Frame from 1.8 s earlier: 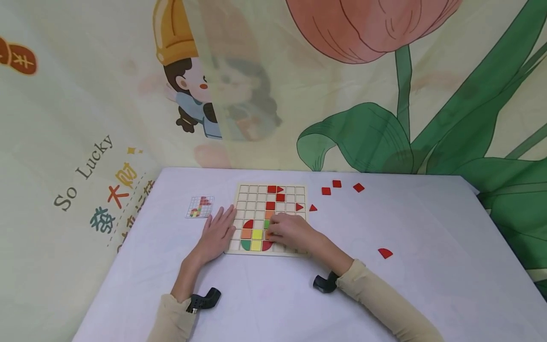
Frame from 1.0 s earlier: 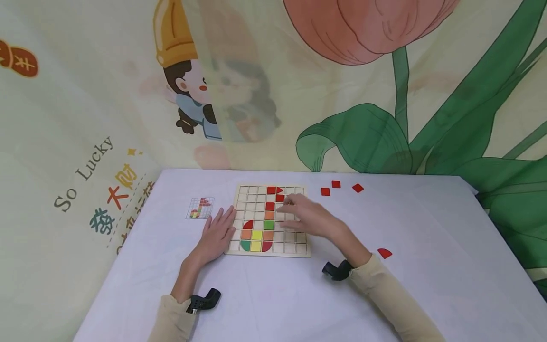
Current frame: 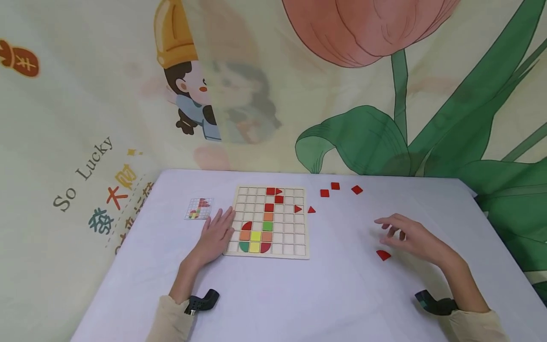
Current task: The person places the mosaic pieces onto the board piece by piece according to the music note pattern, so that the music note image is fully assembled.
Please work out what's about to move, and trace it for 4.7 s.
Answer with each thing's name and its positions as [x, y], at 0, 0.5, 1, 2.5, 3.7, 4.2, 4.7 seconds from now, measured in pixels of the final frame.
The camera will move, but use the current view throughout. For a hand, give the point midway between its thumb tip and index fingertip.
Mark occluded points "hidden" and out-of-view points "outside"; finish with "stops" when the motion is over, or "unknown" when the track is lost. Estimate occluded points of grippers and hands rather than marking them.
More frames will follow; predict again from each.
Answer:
red quarter-circle tile: [384, 255] [384, 255] [384, 255] [382, 253] [313, 221] [249, 209] [253, 215]
right hand: [377, 231] [377, 248] [376, 253] [380, 258] [310, 225] [245, 213] [248, 218]

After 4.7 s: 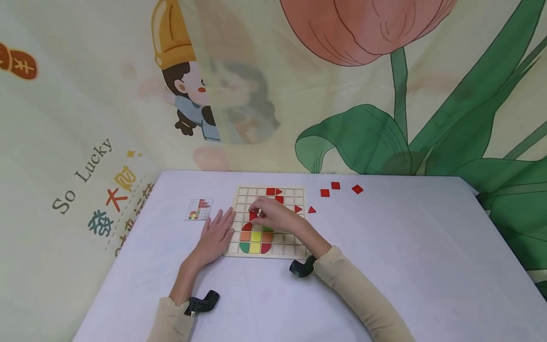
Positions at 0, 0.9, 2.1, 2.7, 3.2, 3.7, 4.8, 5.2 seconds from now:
red square tile: [336, 185] [336, 185] [336, 185] [336, 185] [336, 185] [336, 185] [336, 186] [322, 176]
right hand: [249, 219] [251, 228] [249, 233] [303, 179] [341, 168] [340, 174] [335, 191] [320, 181]

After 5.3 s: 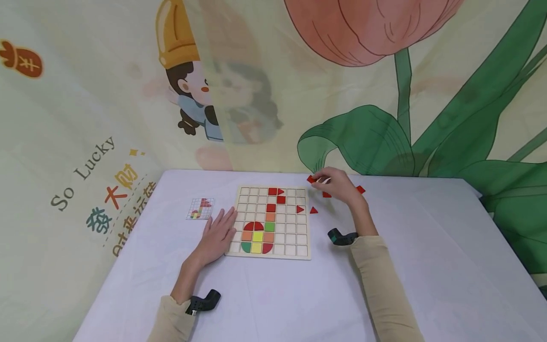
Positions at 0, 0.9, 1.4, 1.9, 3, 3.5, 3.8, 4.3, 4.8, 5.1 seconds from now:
red square tile: [312, 179] [290, 208] stops
red triangle tile: [314, 210] [314, 210] [314, 210] [314, 210] [313, 210] [313, 209] [313, 208] [306, 192] [292, 197] [291, 200]
right hand: [310, 185] [288, 213] [313, 198] [312, 207] [313, 212] [313, 213] [313, 213] [303, 196] [288, 195] [288, 199]

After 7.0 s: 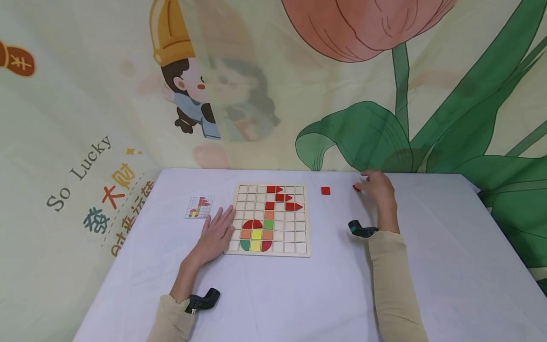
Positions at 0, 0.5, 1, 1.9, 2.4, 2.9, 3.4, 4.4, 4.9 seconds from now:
red square tile: [357, 187] [358, 185] [329, 175] [270, 196] stops
right hand: [358, 180] [357, 187] [324, 178] [265, 199] [267, 200] [270, 197] [305, 173] [324, 185] [322, 193]

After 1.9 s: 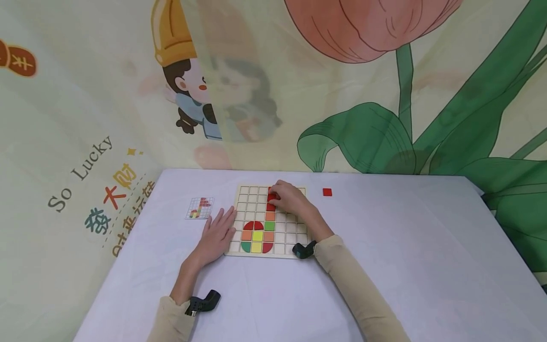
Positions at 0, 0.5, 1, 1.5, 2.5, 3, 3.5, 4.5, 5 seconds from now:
red square tile: [327, 192] [327, 192] [327, 192] [327, 192] [327, 192] [327, 192] [326, 191] [283, 205] [282, 208]
right hand: [267, 200] [268, 201] [271, 198] [307, 174] [326, 187] [324, 195] [322, 194] [278, 209] [278, 215]

